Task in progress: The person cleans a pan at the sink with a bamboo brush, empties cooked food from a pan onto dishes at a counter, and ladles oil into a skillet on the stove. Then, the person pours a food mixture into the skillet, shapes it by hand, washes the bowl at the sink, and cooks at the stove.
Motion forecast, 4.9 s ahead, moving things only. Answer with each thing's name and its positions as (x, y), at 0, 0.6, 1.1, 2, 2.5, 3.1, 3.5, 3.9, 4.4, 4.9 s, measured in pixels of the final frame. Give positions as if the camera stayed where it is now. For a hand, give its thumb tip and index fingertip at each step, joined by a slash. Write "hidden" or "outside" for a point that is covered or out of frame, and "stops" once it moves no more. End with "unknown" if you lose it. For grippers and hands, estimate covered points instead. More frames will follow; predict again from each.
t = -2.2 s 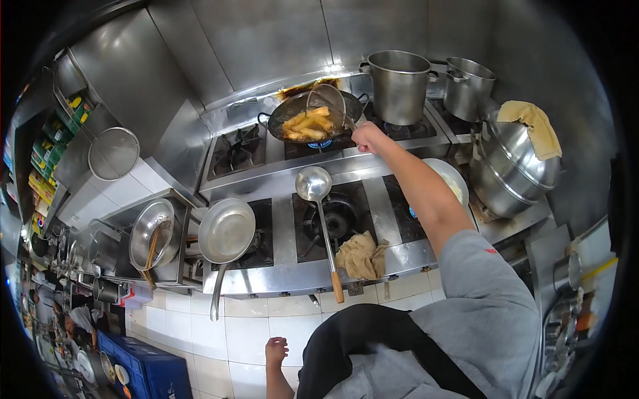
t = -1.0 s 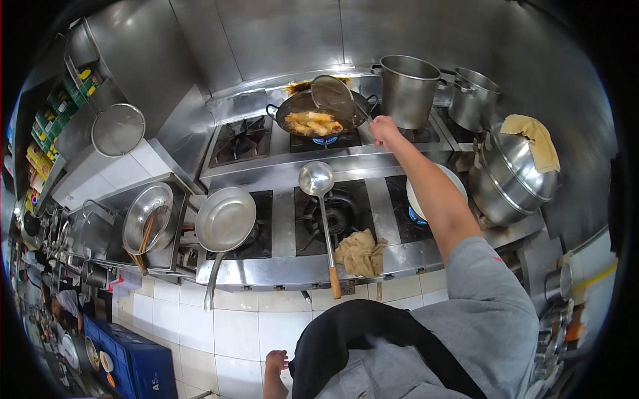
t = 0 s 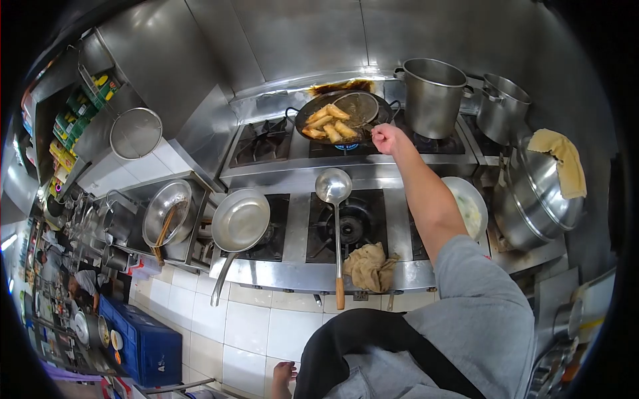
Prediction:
wire mesh skimmer: (355, 110) (367, 85) (332, 98) (333, 96) (371, 111) hidden hidden hidden hidden hidden
steel ladle with wooden handle: (336, 212) (336, 212) (336, 212) (336, 212) (336, 212) (337, 218) (335, 217) (418, 225) (486, 202) (481, 236)
left hand: (293, 362)/(291, 363) (298, 351)/(297, 352) (291, 357)/(291, 358) (283, 362)/(282, 362) (306, 365)/(305, 365) (318, 335)/(319, 334) (340, 347)/(342, 345) (381, 339)/(380, 337) (469, 275)/(474, 280) (475, 282)/(472, 287)
right hand: (371, 132)/(376, 129) (387, 135)/(385, 128) (357, 156)/(358, 144) (364, 148)/(364, 145) (366, 132)/(365, 131) (343, 282)/(354, 277) (332, 272)/(335, 272) (449, 295)/(450, 294) (521, 249)/(520, 243) (512, 273)/(513, 275)

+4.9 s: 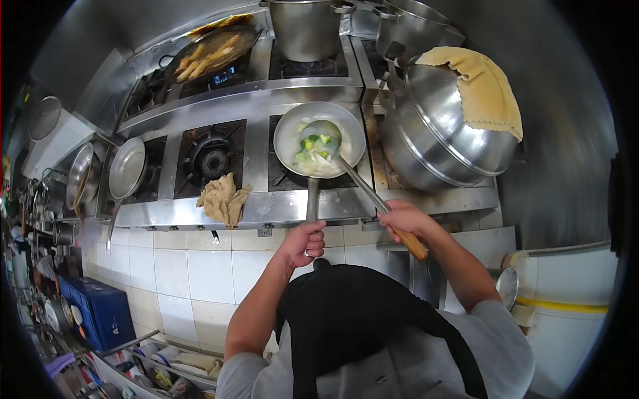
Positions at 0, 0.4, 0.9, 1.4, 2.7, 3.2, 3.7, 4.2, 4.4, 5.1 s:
steel ladle with wooden handle: (345, 168) (347, 163) (336, 196) (324, 166) (191, 262) (117, 280) (104, 365) outside outside outside
large steel frying pan: (319, 141) (318, 145) (307, 145) (296, 151) (153, 271) (108, 331) outside outside outside outside
left hand: (321, 223)/(316, 229) (318, 239)/(308, 238) (305, 255)/(294, 253) (296, 267)/(287, 265) (190, 363)/(186, 361) (153, 387)/(157, 390) outside outside outside outside
right hand: (381, 219)/(384, 222) (391, 237)/(395, 231) (400, 269)/(403, 258) (386, 226)/(388, 216) (219, 322)/(221, 315) (132, 306)/(129, 301) (99, 350)/(98, 350) outside outside outside

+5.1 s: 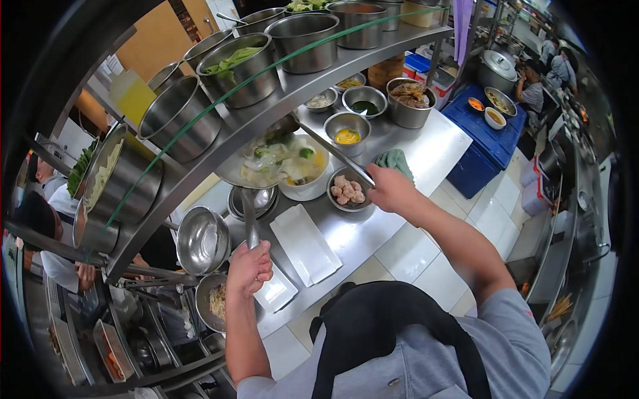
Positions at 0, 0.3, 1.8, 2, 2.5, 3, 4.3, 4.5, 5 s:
steel ladle with wooden handle: (315, 138) (315, 136) (414, 268) (419, 343) outside outside outside outside outside
large steel frying pan: (262, 160) (264, 157) (379, 220) (443, 331) outside outside stops
left hand: (267, 242)/(260, 250) (271, 241)/(263, 248) (294, 336)/(294, 332) (331, 370)/(320, 371) outside outside outside outside (459, 385)/(454, 381)
right hand: (374, 189)/(373, 178) (376, 188)/(374, 175) (425, 366)/(424, 359) outside outside outside outside stops

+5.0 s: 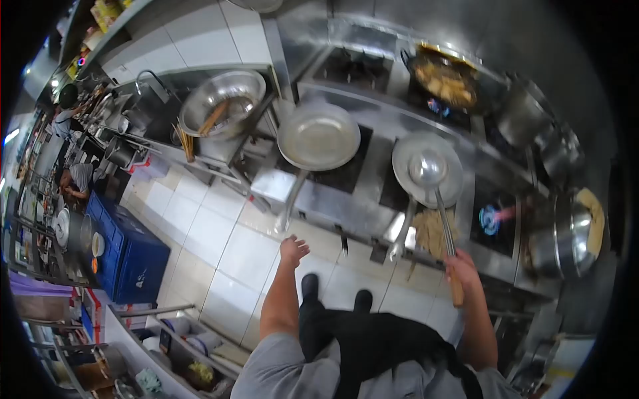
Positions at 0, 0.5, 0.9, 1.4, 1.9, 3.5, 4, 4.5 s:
blue stove lighter: hidden hidden outside (157, 55) (147, 183) outside hidden hidden
left hand: (297, 234)/(299, 237) (299, 210)/(306, 209) (262, 210)/(264, 213) outside (144, 190)/(148, 177) outside outside unknown
right hand: (446, 258)/(446, 257) (427, 250)/(428, 253) (422, 247)/(426, 250) (454, 292)/(454, 293) (375, 346)/(379, 351) (367, 301)/(366, 303) (332, 344)/(325, 349) unknown

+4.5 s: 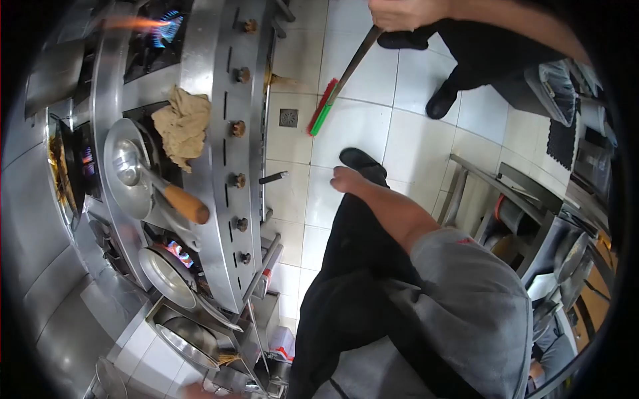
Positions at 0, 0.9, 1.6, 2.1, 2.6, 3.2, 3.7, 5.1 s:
steel ladle with wooden handle: (151, 177) (151, 177) (151, 177) (151, 177) (151, 177) (151, 177) (146, 173) (112, 144)
small black skillet with wooden handle: hidden hidden (256, 153) (316, 139) (200, 19) (139, 30) stops

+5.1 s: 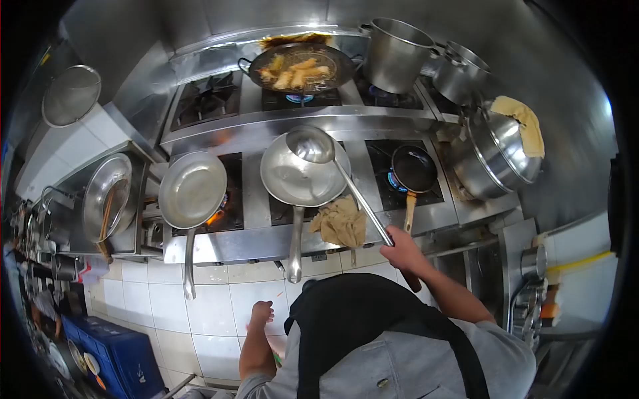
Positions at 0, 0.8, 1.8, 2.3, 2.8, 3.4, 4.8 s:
steel ladle with wooden handle: (344, 177) (384, 237) (356, 80) (355, 87) (368, 78) (437, 145) (457, 189)
left hand: (271, 302)/(272, 307) (290, 301)/(288, 305) (289, 323)/(292, 326) (286, 312)/(286, 314) (278, 318)/(277, 322) (284, 309)/(282, 312) (426, 224)/(426, 233)
right hand: (385, 244)/(386, 237) (437, 284)/(439, 277) (367, 113)/(369, 116) (366, 115)/(369, 116) (376, 101)/(380, 98) (456, 186)/(451, 181) (463, 240)/(465, 236)

